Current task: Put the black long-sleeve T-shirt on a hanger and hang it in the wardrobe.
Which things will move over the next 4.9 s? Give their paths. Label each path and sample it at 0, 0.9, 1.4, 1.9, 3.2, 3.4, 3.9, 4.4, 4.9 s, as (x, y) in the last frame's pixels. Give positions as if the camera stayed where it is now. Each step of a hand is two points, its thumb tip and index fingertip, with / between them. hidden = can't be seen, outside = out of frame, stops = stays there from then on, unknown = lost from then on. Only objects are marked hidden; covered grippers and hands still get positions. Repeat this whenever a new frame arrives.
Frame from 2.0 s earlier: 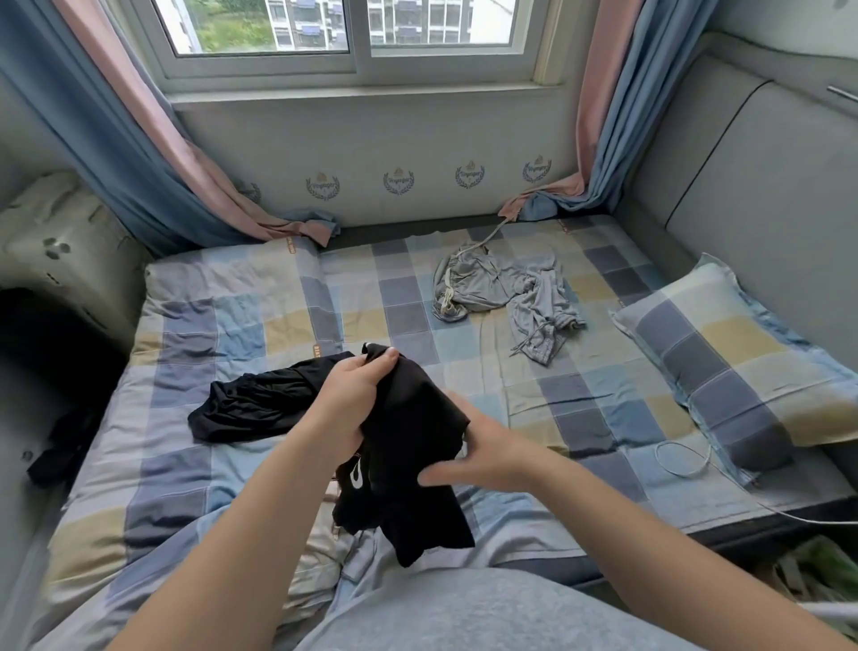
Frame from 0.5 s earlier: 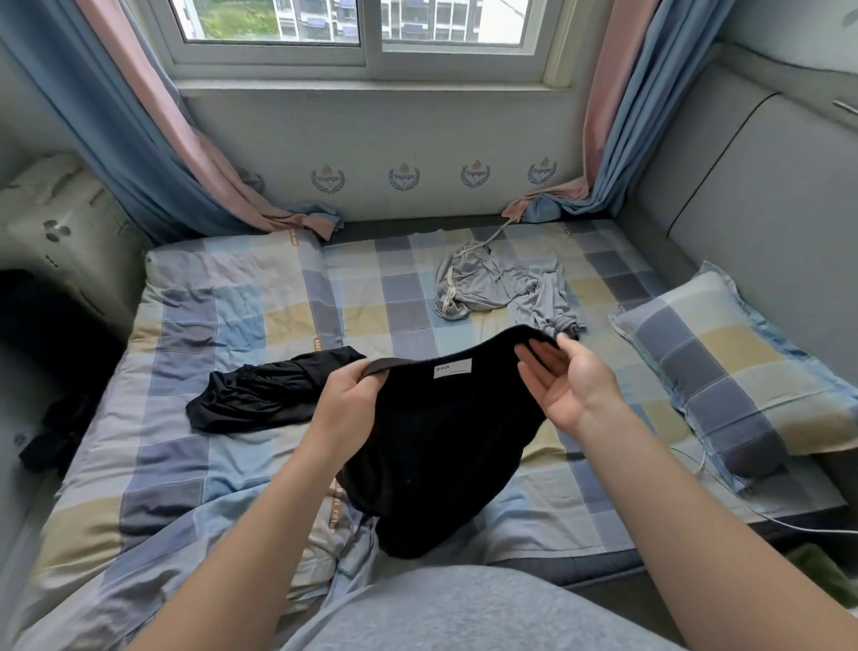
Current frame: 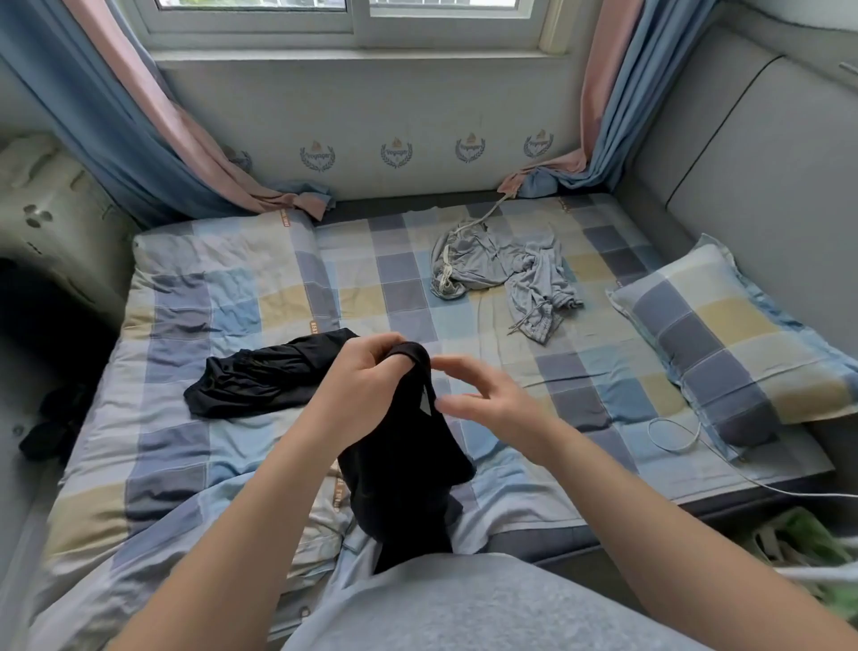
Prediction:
black long-sleeve T-shirt: (402, 463) outside hidden hidden hidden hidden hidden hidden hidden
left hand: (412, 354)/(415, 374) (683, 577)/(657, 585) outside unknown
right hand: (434, 400)/(420, 368) outside unknown

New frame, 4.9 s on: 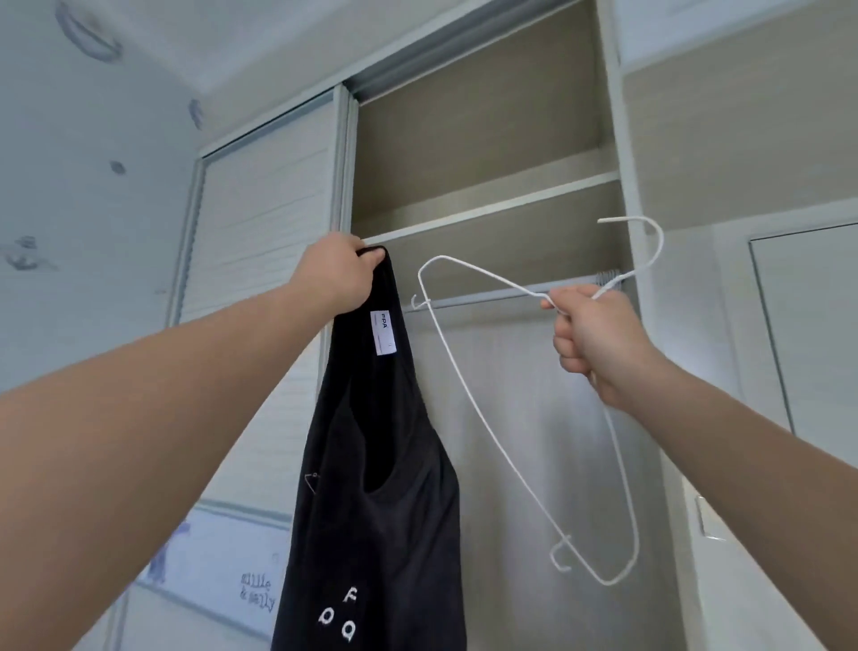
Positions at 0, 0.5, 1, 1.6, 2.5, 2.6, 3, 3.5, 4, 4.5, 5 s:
black long-sleeve T-shirt: (375, 497) outside hidden hidden hidden hidden hidden hidden hidden hidden hidden
white wire hanger: (543, 383) (597, 581) hidden hidden hidden hidden hidden hidden hidden hidden hidden
left hand: (376, 245)/(364, 275) (152, 340)/(64, 399) unknown
right hand: (553, 299)/(549, 307) (609, 353)/(588, 386) unknown

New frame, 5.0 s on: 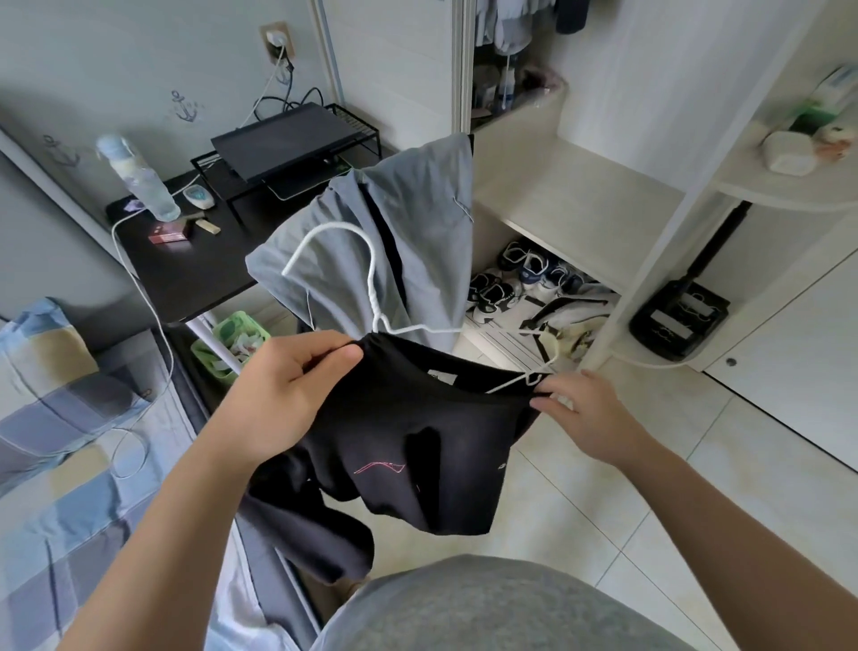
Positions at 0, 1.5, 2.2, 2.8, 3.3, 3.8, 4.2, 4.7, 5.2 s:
black long-sleeve T-shirt: (402, 450) (464, 444) (467, 464) (443, 446) (434, 438) (448, 433) (480, 439) (574, 413) (558, 240)
white wire hanger: (395, 356) (531, 359) (507, 382) (462, 340) (430, 333) (460, 330) (499, 340) (599, 293) (614, 125)
left hand: (357, 345)/(347, 379) (330, 382)/(335, 365) (352, 352)/(370, 357) (326, 348)/(325, 346) (307, 360)/(316, 356) (331, 355)/(336, 351) (378, 340)/(369, 339) (487, 341)/(494, 326) (529, 270)/(534, 257)
right hand: (534, 399)/(529, 405) (550, 311)/(534, 329) (517, 347)/(506, 366) (583, 414)/(568, 395) (611, 366)/(601, 358) (612, 355)/(617, 338) (605, 386)/(593, 391) (666, 367)/(653, 360) (600, 186)/(595, 185)

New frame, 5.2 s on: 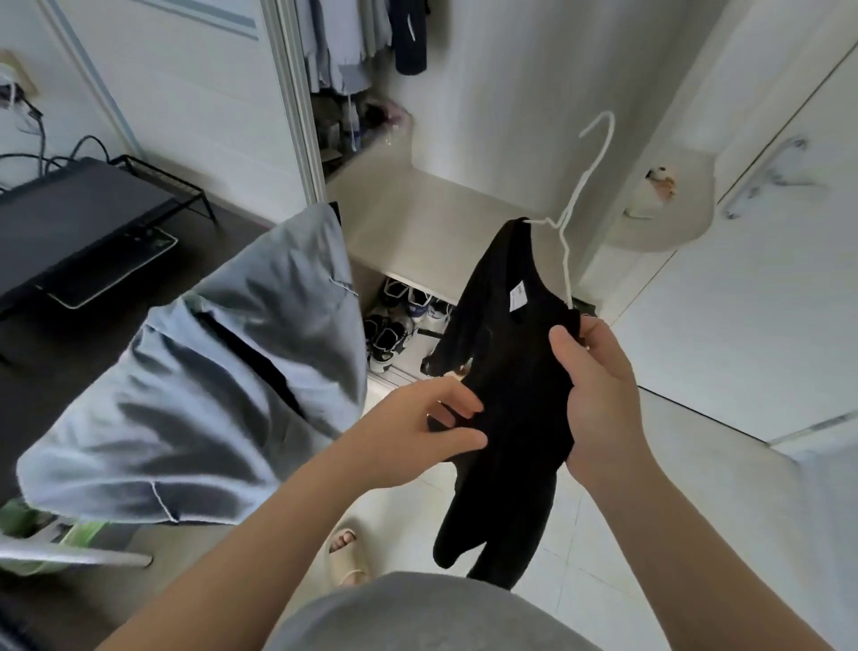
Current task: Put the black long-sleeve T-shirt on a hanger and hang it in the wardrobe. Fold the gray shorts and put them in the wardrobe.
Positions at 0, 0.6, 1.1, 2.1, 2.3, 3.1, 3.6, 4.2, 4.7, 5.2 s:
black long-sleeve T-shirt: (516, 403) (414, 226) outside outside outside outside outside outside hidden hidden
white wire hanger: (550, 255) outside outside outside outside outside outside outside hidden hidden
left hand: (482, 434)/(482, 412) (373, 189)/(369, 188) outside outside outside outside outside outside unknown
right hand: (549, 328)/(544, 330) (413, 29)/(426, 26) outside outside outside outside outside outside outside outside

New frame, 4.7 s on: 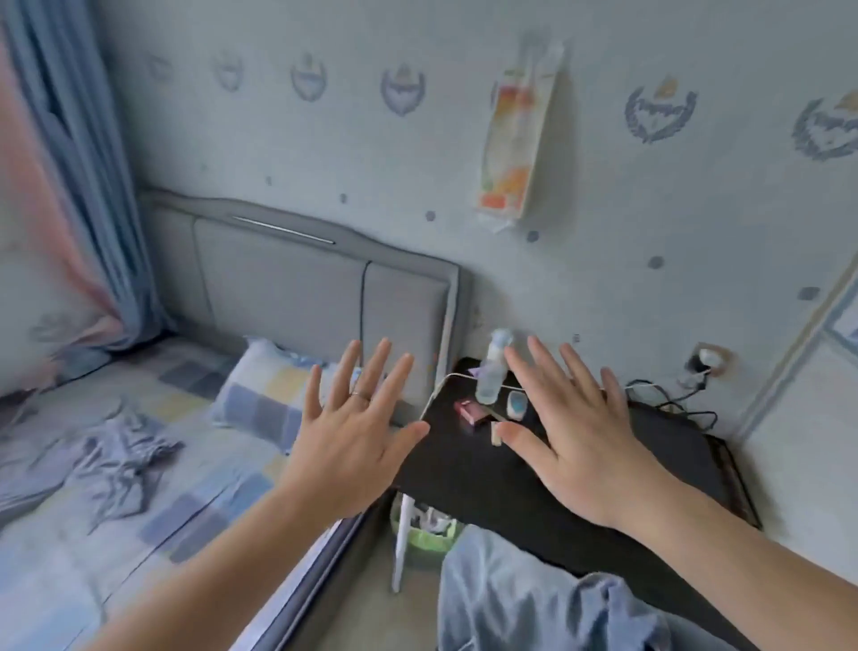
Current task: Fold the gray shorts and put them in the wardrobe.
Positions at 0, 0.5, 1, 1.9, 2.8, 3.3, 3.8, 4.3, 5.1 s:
gray shorts with gray drawstring: (121, 463) (121, 463) (121, 463) (121, 463) (146, 468) (133, 459) (133, 472) (140, 524) (180, 465)
left hand: (421, 413)/(407, 348) (117, 582)/(82, 531) (61, 528)/(8, 533) (80, 512)/(63, 513) (96, 475)/(74, 477) (93, 472)/(76, 472) (102, 500)/(99, 490) (130, 556)/(118, 561) (184, 481)/(165, 464)
right hand: (508, 417)/(511, 341) (173, 526)/(183, 465) (125, 488)/(120, 460) (120, 478)/(126, 460) (115, 403)/(130, 404) (123, 417)/(127, 419) (142, 463)/(148, 466) (171, 499)/(170, 505) (162, 453)/(169, 465)

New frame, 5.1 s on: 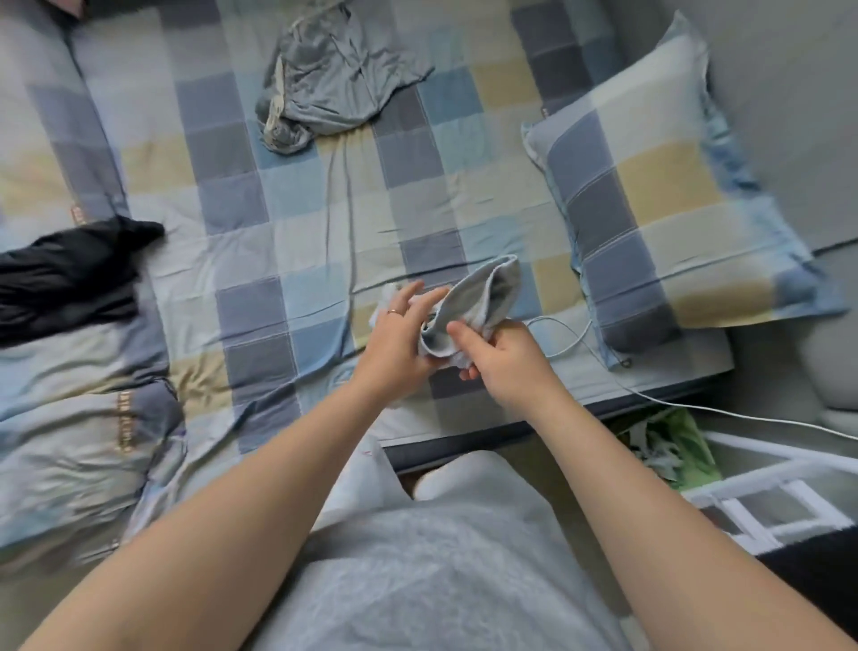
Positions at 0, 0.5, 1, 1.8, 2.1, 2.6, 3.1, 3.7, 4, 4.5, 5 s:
gray shorts with gray drawstring: (463, 311) (292, 454) outside outside outside outside outside outside outside outside outside
left hand: (454, 353)/(448, 296) (248, 337)/(242, 365) outside outside outside outside outside outside outside outside outside
right hand: (450, 320)/(448, 345) (382, 257)/(436, 344) outside outside/(0, 371) outside unknown

